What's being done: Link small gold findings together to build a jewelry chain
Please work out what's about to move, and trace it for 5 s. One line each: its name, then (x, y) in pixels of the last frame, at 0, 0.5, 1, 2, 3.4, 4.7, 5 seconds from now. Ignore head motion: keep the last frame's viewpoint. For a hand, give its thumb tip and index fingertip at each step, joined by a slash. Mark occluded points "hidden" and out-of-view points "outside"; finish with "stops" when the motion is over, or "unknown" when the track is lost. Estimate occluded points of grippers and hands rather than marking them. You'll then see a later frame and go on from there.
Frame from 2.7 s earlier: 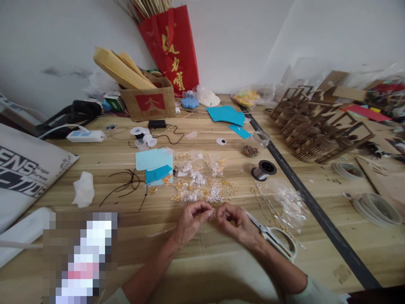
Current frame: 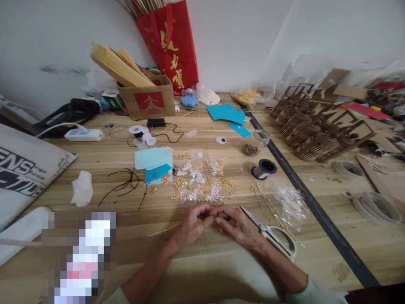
left hand: (218, 217)/(215, 221) (216, 221)/(215, 224) (218, 220)/(218, 221) (211, 232)/(208, 233) (219, 239)/(222, 245) (216, 221)/(213, 226) (216, 219)/(212, 224)
right hand: (215, 220)/(211, 219) (217, 221)/(212, 220) (223, 210)/(221, 214) (219, 224)/(219, 231) (219, 227)/(220, 233) (217, 223)/(218, 226) (218, 223)/(218, 224)

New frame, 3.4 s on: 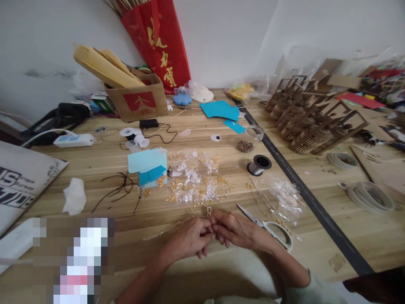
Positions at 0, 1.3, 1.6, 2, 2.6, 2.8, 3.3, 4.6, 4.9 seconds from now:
left hand: (215, 239)/(219, 244) (211, 221)/(209, 226) (211, 220)/(207, 224) (210, 217)/(207, 222) (206, 217)/(208, 219) (208, 217)/(208, 219) (208, 217)/(208, 217) (210, 216)/(210, 214) (210, 217)/(210, 210)
right hand: (215, 227)/(215, 233) (212, 223)/(214, 226) (213, 223)/(214, 224) (213, 220)/(215, 223) (219, 217)/(221, 220) (221, 217)/(222, 220) (221, 216)/(222, 219) (220, 213)/(221, 217) (220, 212)/(221, 216)

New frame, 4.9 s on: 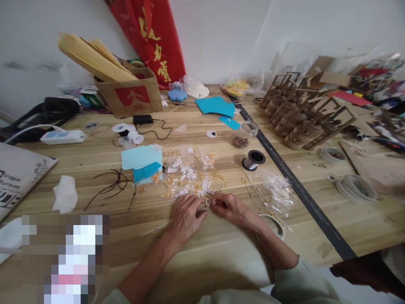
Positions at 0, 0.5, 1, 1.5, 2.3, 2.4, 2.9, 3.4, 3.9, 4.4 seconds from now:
left hand: (205, 212)/(205, 205) (206, 211)/(205, 206) (203, 207)/(205, 207) (203, 206)/(203, 209) (203, 204)/(203, 208) (203, 204)/(203, 209) (204, 204)/(205, 209) (205, 204)/(206, 210) (203, 207)/(205, 208) (203, 210)/(206, 211)
right hand: (215, 207)/(216, 210) (215, 207)/(216, 210) (216, 207)/(216, 210) (216, 207)/(217, 211) (214, 207)/(214, 210) (214, 207)/(214, 210) (212, 209)/(212, 208) (210, 209)/(209, 210) (211, 202)/(212, 207) (211, 199)/(214, 204)

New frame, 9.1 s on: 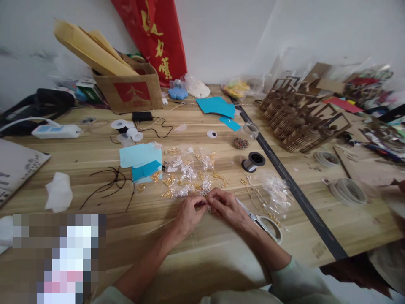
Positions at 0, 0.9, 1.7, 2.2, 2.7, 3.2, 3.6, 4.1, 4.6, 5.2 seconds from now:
left hand: (207, 206)/(209, 209) (205, 205)/(205, 208) (203, 207)/(205, 211) (204, 206)/(206, 211) (206, 205)/(206, 207) (207, 201)/(204, 203) stops
right hand: (209, 199)/(209, 205) (209, 206)/(208, 206) (217, 206)/(213, 209) (214, 208)/(212, 213) stops

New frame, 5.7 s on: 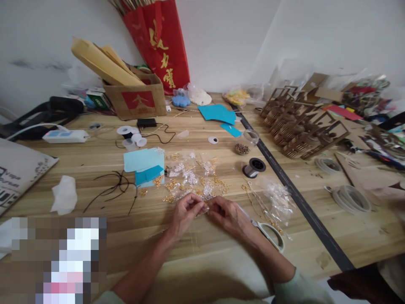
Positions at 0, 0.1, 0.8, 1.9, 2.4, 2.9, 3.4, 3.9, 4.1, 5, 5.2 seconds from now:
left hand: (206, 203)/(202, 205) (206, 202)/(202, 205) (206, 203)/(203, 205) (205, 205)/(205, 208) (207, 207)/(207, 208) (207, 214)/(207, 214) (207, 212)/(208, 216) (206, 205)/(206, 219) (208, 206)/(206, 217) (208, 208)/(207, 216) (209, 211)/(208, 210)
right hand: (211, 212)/(210, 212) (210, 211)/(210, 211) (210, 209)/(208, 211) (209, 210)/(207, 208) (209, 208)/(209, 212) (212, 203)/(215, 211) (213, 203)/(213, 213) (213, 205)/(214, 215) (212, 206)/(213, 216) (212, 202)/(213, 214) (213, 202)/(214, 213)

